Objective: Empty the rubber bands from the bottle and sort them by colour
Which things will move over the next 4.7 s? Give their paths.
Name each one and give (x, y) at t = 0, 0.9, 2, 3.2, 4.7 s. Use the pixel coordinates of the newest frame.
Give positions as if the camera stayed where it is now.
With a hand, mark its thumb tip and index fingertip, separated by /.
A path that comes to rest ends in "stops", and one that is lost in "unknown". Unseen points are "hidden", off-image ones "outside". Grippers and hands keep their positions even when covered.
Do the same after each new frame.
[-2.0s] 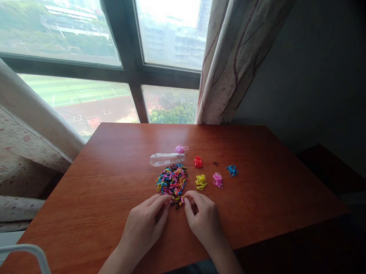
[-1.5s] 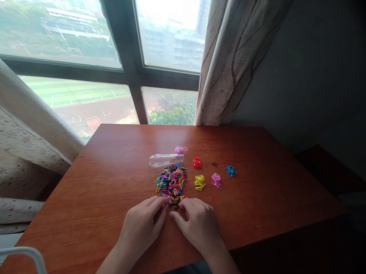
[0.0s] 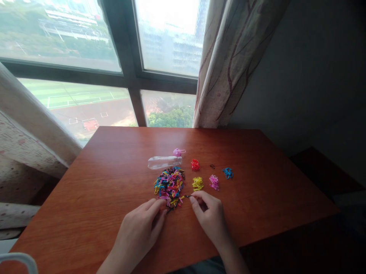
black rubber band: (188, 196) (214, 168) stops
black rubber band: (170, 210) (170, 210) (170, 213) hidden (210, 162)
left hand: (164, 211)/(167, 206) (164, 211)/(167, 207) (167, 218)/(166, 217) (211, 166)/(209, 165) (165, 209)/(169, 207)
right hand: (194, 197)/(191, 200) (219, 167)/(217, 169) (192, 203)/(187, 205) (190, 203)/(186, 206) (186, 204)/(183, 205)

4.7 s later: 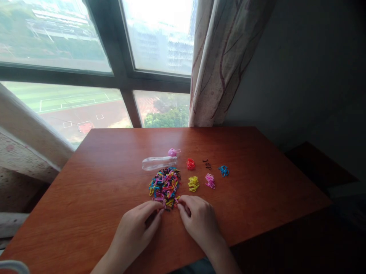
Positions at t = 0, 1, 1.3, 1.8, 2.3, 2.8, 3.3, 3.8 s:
pink rubber band: (177, 200) (194, 191) (210, 185) (209, 183) hidden hidden hidden hidden
right hand: (182, 205)/(179, 206) (199, 196)/(196, 197) (212, 189)/(211, 190) (212, 187)/(210, 188) (196, 198)/(193, 202) (186, 206)/(183, 210) stops

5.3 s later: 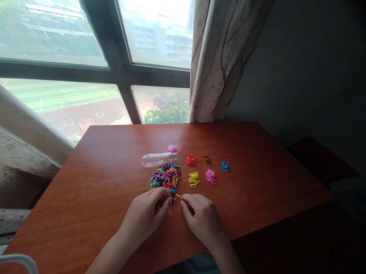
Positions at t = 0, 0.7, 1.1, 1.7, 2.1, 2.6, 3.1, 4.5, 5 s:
pink rubber band: (170, 212) (170, 212) (170, 212) (170, 211) (168, 212) (200, 190) (215, 178) hidden hidden
black rubber band: (172, 198) (208, 161) stops
left hand: (169, 198)/(170, 199) (206, 162)/(204, 156) (199, 161)/(197, 162) (160, 201)/(162, 199) (160, 204)/(164, 201) (161, 205)/(164, 203) (161, 206)/(165, 203) (171, 207)/(171, 202) (168, 204)/(170, 203)
right hand: (185, 202)/(181, 203) (186, 201)/(181, 203) (186, 202)/(181, 203) (176, 215)/(176, 221) (177, 214)/(176, 222) (206, 195)/(204, 199) (220, 182)/(219, 184) (186, 200)/(182, 203) (186, 200)/(182, 204)

